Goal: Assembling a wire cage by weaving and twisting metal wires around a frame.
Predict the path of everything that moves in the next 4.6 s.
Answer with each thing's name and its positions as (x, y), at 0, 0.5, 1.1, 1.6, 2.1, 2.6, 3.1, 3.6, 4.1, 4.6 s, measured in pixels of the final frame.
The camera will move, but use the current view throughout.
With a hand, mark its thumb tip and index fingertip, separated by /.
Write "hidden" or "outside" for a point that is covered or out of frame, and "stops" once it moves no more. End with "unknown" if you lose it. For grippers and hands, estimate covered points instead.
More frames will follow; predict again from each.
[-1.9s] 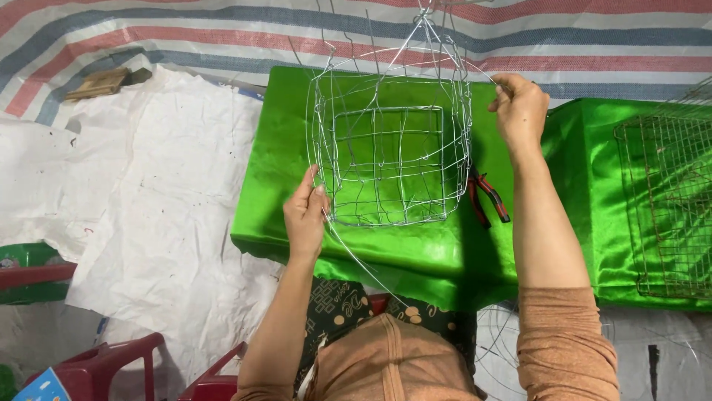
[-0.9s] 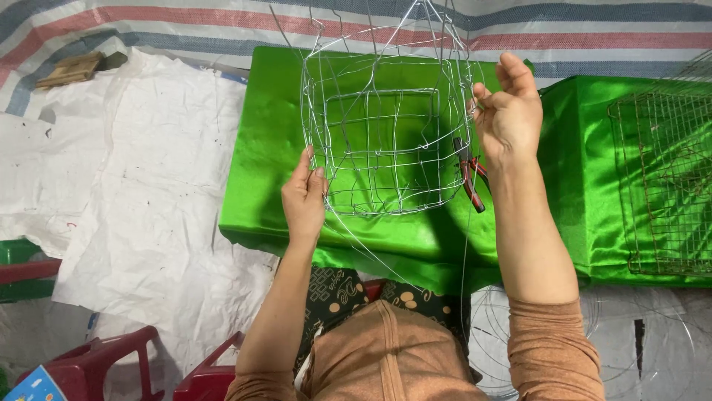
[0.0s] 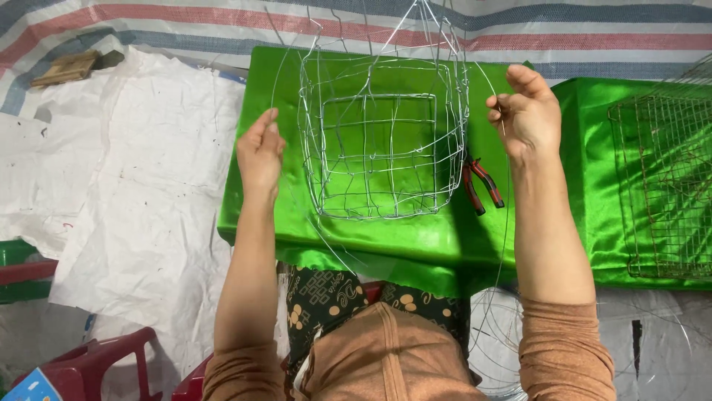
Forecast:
red and black pliers: (476, 178) (476, 178) (476, 178) (476, 178) (476, 178) (476, 178) (473, 176) (517, 202) (383, 300) (385, 292)
long silver wire strand: (412, 47) (448, 39) (445, 42) (232, 49) (183, 132) (292, 297) (284, 272) (261, 241) (263, 241) (260, 252)
left hand: (275, 127)/(270, 110) (292, 80)/(297, 68) (300, 77)/(306, 68) outside (11, 213)/outside (231, 280)/(212, 271) (280, 271)/(271, 272) (256, 244)/(247, 250) (257, 242)/(248, 254) (254, 254)/(247, 266)
right hand: (499, 103)/(510, 72) (529, 128)/(542, 106) (516, 172)/(530, 158) (602, 22)/outside (416, 267)/(408, 245) (330, 302)/(317, 298) (476, 191)/(489, 186) (523, 223)/(514, 212) (384, 348)/(371, 310) (381, 333)/(374, 296)

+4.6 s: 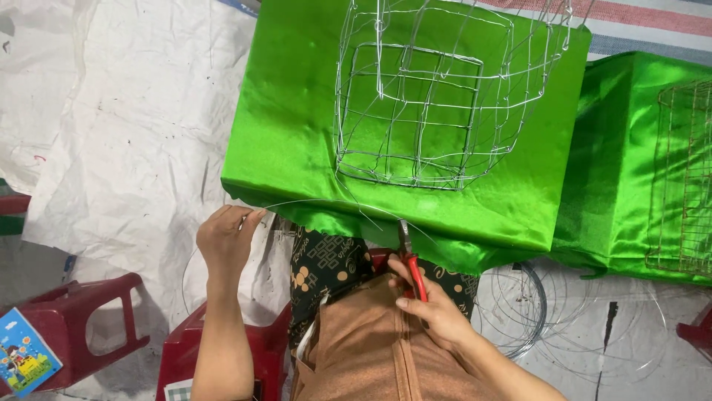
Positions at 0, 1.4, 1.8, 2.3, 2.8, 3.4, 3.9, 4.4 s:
red and black pliers: (411, 263) (395, 283) (407, 286) (404, 280) (412, 305) (515, 188) (523, 195) (523, 195)
long silver wire strand: (270, 207) (312, 244) (327, 257) (324, 258) (315, 252) (392, 263) (407, 269) (376, 258)
left hand: (263, 208)/(254, 221) (393, 271)/(394, 243) (419, 261)/(401, 259) (406, 258)/(397, 264) (390, 249)/(384, 255) (380, 257)/(380, 263) (385, 261)/(382, 266) (342, 259)/(340, 264)
right hand: (398, 304)/(390, 264) (389, 306)/(382, 299) (393, 295)/(409, 264) (389, 292)/(395, 268) (411, 327)/(401, 293) (498, 209)/(521, 181) (529, 318)/(516, 314) (516, 314)/(502, 310)

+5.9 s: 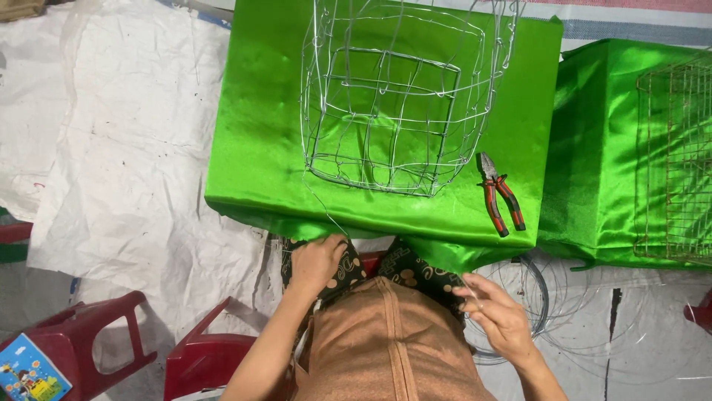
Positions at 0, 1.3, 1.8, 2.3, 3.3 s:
long silver wire strand: (406, 245) (273, 298) (367, 206) (457, 309) (444, 332)
left hand: (344, 244)/(343, 237) (195, 179)/(177, 173) (285, 233)/(172, 210) (393, 335)/(399, 342) (349, 329)/(353, 328)
right hand: (472, 314)/(460, 309) (233, 379)/(224, 382) (394, 310)/(371, 316) (532, 259)/(514, 260) (672, 298)/(631, 313)

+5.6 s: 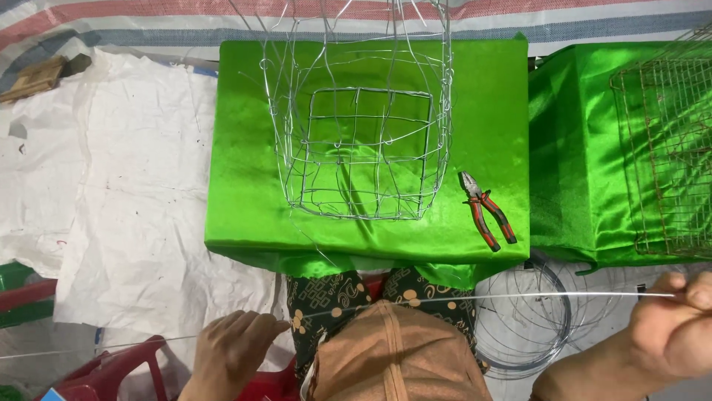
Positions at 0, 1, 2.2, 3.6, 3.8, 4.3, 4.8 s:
long silver wire strand: (412, 302) (419, 343) (442, 344) (128, 222) (146, 171) (319, 203) (364, 207)
left hand: (289, 324)/(269, 339) (422, 254)/(418, 221) (407, 234)/(410, 215) (61, 287)/(103, 288) (70, 255)/(106, 252) (219, 259)/(209, 216) (246, 229)/(261, 222)
right hand: outside (490, 196)/(470, 184) (506, 204)/(497, 195) (408, 299)/(403, 310) (466, 269)/(452, 256) (514, 269)/(491, 253) (494, 252)/(468, 244)

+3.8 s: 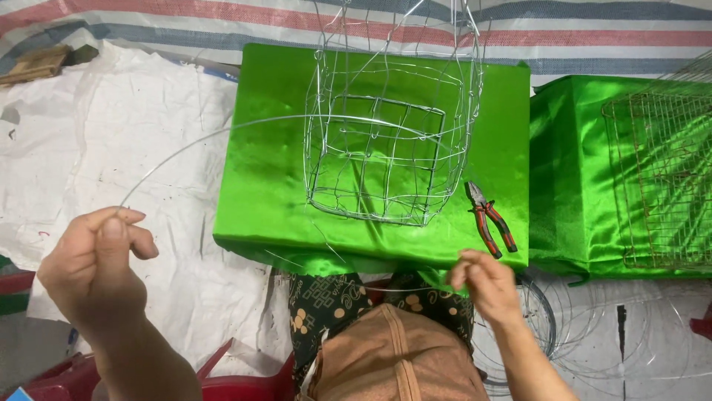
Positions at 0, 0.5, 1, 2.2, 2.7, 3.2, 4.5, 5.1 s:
long silver wire strand: (184, 148) (344, 192) (385, 200) (420, 277) (436, 314) (422, 261) (383, 211) (374, 214)
left hand: (107, 220)/(137, 223) (241, 241)/(234, 199) (273, 212)/(287, 206) (377, 284)/(394, 276) (386, 301)/(389, 309) (399, 261)/(401, 258) (328, 213)/(331, 208) (304, 213)/(307, 213)
right hand: (470, 269)/(458, 256) (522, 264)/(500, 249) (502, 249)/(478, 241) (463, 278)/(450, 266) (535, 317)/(487, 311) (469, 275)/(449, 257) (423, 215)/(421, 213) (420, 214)/(423, 207)

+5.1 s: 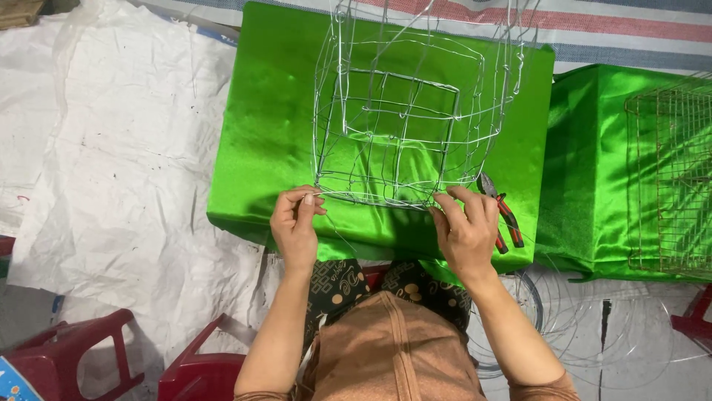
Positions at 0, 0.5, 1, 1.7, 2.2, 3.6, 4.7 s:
long silver wire strand: (384, 200) (371, 200) (378, 210) (464, 215) (464, 215) (434, 206) (439, 200)
left hand: (309, 194)/(312, 195) (319, 188)/(325, 189) (354, 210)/(355, 211) (361, 211)/(360, 209) (353, 204)/(361, 201) (352, 208)/(325, 159) (357, 211)/(347, 182)
right hand: (433, 203)/(436, 196) (394, 207)/(390, 210) (391, 222)/(386, 215) (478, 221)/(478, 218) (470, 219)/(470, 218) (441, 206)/(446, 200) (441, 200)/(445, 197)

